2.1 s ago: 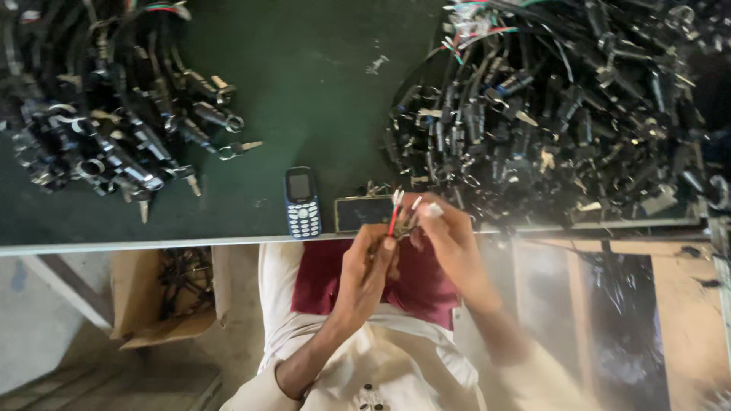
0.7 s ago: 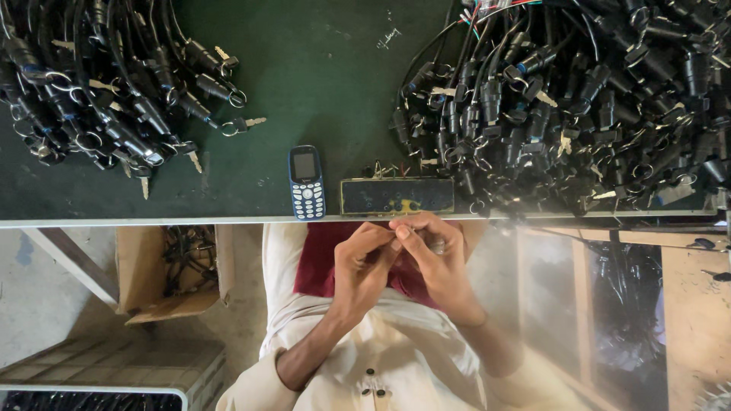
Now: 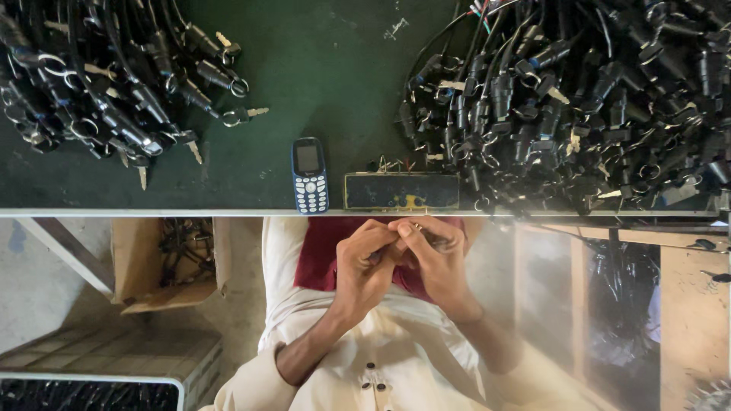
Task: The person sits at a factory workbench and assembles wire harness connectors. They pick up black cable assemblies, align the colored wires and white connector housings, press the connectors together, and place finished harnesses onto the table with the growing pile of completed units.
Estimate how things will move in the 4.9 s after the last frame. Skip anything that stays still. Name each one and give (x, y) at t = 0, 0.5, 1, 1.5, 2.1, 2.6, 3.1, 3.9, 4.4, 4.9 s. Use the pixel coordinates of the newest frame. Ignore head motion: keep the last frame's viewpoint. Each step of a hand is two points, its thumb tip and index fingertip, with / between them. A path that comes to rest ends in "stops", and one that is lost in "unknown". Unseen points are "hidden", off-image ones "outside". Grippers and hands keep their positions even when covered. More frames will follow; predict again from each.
black ignition switch harness with keys: (402, 242) (403, 244) (409, 247) (408, 249) (409, 254) (413, 251) (417, 244) (416, 236) (408, 245) (409, 239)
left hand: (402, 242)/(404, 239) (398, 240)/(403, 236) (403, 246)/(407, 244) (404, 249)/(415, 251) (407, 262)/(404, 253) (412, 255)/(415, 249) (415, 233)/(412, 236) (417, 223)/(415, 225) (400, 228)/(399, 227) (402, 221)/(400, 220)
right hand: (405, 228)/(393, 227) (410, 231)/(411, 233) (423, 234)/(420, 232) (422, 239)/(421, 237) (419, 235)/(411, 233) (421, 239)/(407, 232) (446, 236)/(434, 240) (427, 218)/(421, 232) (416, 223)/(412, 227) (415, 226)/(411, 229)

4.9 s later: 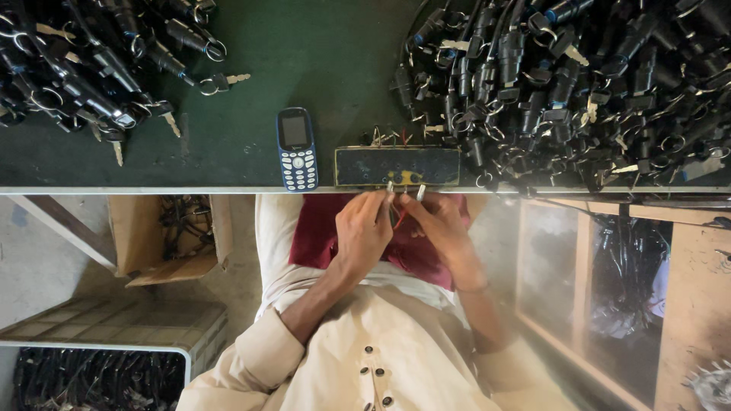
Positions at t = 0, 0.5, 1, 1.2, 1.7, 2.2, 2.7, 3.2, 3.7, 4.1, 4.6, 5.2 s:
black ignition switch harness with keys: (397, 217) (391, 222) (403, 204) (408, 190) (393, 180) hidden hidden hidden (384, 182) (377, 190) (390, 208) (388, 197)
left hand: (389, 197)/(388, 197) (377, 202)/(376, 205) (383, 182)/(382, 189) (384, 174)/(381, 182) (365, 183)/(368, 186) (311, 243)/(309, 233) (313, 221)/(312, 212) (299, 128)/(298, 114) (259, 178)/(251, 159) (379, 206)/(386, 172) (396, 218)/(386, 196) (401, 215)/(401, 182)
right hand: (406, 203)/(401, 206) (395, 203)/(390, 206) (391, 238)/(388, 234) (385, 220)/(382, 214) (373, 182)/(371, 172) (360, 186)/(355, 173) (371, 187)/(366, 171) (374, 158)/(368, 139) (399, 205)/(395, 179) (406, 220)/(403, 192) (418, 219)/(413, 199) (481, 148)/(479, 125)

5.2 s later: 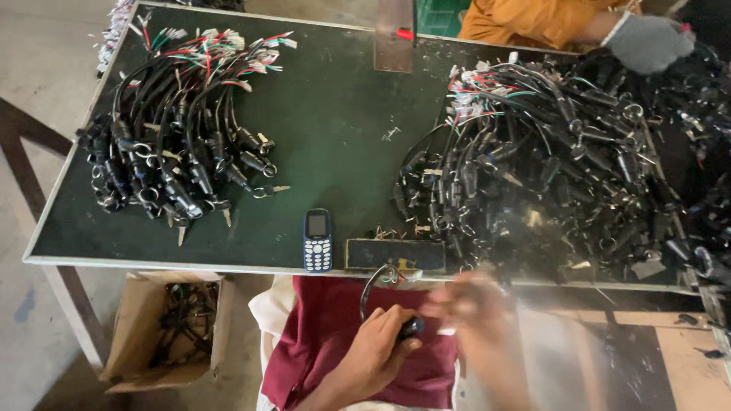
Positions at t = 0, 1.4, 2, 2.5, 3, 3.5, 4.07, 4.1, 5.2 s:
black ignition switch harness with keys: (402, 328) (431, 374) (426, 365) (428, 372) (446, 388) (458, 396) (460, 405) (459, 402) (446, 389)
left hand: (412, 343)/(412, 317) (445, 390)/(445, 359) (433, 386)/(438, 355) (439, 390)/(443, 367) (387, 310)/(396, 315) (395, 295)/(412, 308) (400, 302)/(413, 309) (399, 301)/(412, 308) outside/(454, 374)
right hand: (466, 293)/(463, 277) (511, 367)/(509, 345) (451, 357)/(454, 341) (455, 359)/(460, 332) (491, 380)/(505, 345) (496, 390)/(511, 354) (491, 388)/(500, 354) (489, 386)/(497, 354) (479, 369)/(488, 337)

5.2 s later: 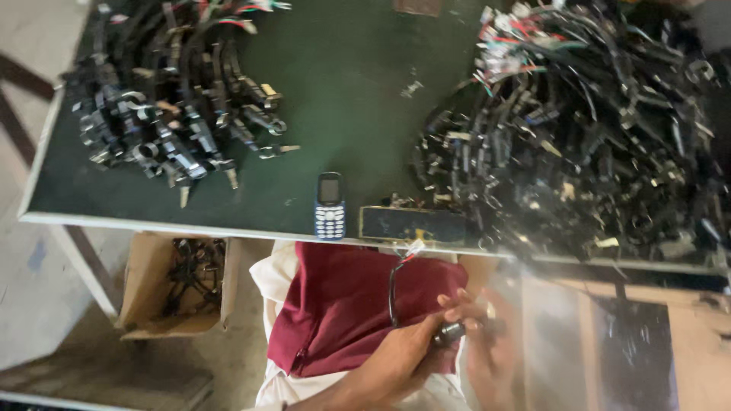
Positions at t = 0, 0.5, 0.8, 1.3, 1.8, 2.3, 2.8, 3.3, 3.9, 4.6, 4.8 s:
black ignition switch harness with keys: (440, 335) (421, 382) (212, 232) (251, 139) stops
black ignition switch harness with keys: (419, 161) (419, 161) (419, 161) (419, 161) (404, 167) (397, 338) (396, 333) (394, 303) (410, 316) (413, 316) (406, 319)
left hand: (438, 359)/(448, 321) (412, 390)/(431, 359) (186, 258)/(205, 221) (245, 271)/(254, 258) (335, 303)/(349, 291) (380, 219)/(398, 215) (382, 254)/(402, 261) (391, 281)/(402, 283) (413, 304)/(422, 304) (408, 310)/(409, 323) (406, 309)/(402, 323)
right hand: (474, 318)/(485, 288) (494, 284)/(480, 274) (391, 330)/(389, 300) (443, 379)/(440, 341) (399, 170)/(420, 161) (395, 353)/(394, 341) (421, 345)/(413, 322) (436, 281)/(426, 277) (417, 292)/(410, 286) (427, 297)/(420, 295) (419, 300)/(415, 301)

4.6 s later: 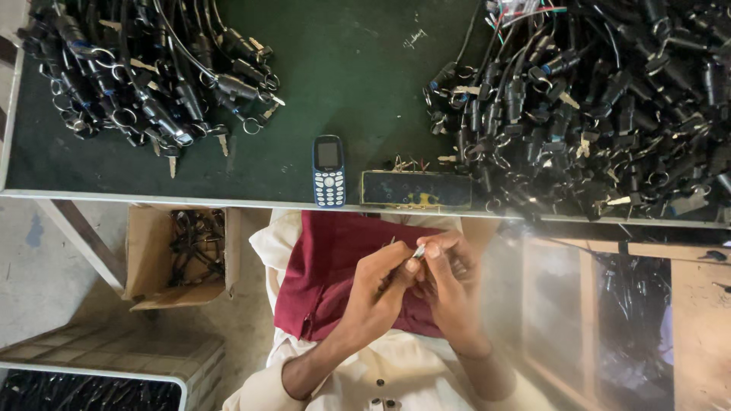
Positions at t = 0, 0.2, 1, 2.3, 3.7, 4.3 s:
black ignition switch harness with keys: (418, 268) (410, 272) (301, 285) (401, 276) (406, 314) (377, 91)
left hand: (412, 263)/(413, 276) (410, 263)/(405, 277) (186, 241)/(206, 238) (402, 291)/(394, 279) (395, 327)/(409, 291) (404, 290)/(414, 274)
right hand: (432, 250)/(424, 249) (423, 253)/(418, 255) (404, 311)/(395, 281) (430, 283)/(424, 272) (435, 290)/(427, 263) (546, 197)/(538, 195)

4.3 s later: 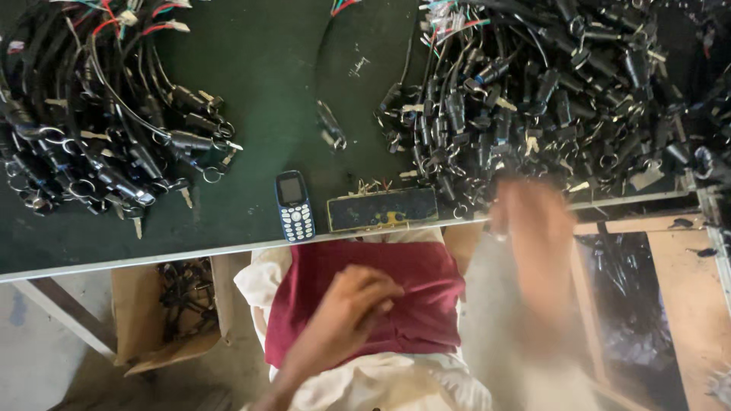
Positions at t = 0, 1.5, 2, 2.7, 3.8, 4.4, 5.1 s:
black ignition switch harness with keys: (391, 97) (419, 111) (400, 303) (398, 298) (383, 320) (378, 306) (400, 311)
left hand: (390, 309)/(397, 291) (349, 264)/(342, 232) (337, 218)/(356, 211) (367, 304)/(360, 290) (396, 334)/(388, 298) (395, 318)/(385, 289) (392, 336)/(401, 299)
right hand: (511, 193)/(505, 191) (402, 145)/(409, 121) (397, 318)/(390, 295) (411, 325)/(403, 317) (426, 307)/(401, 292) (431, 285)/(429, 272) (429, 317)/(428, 302)

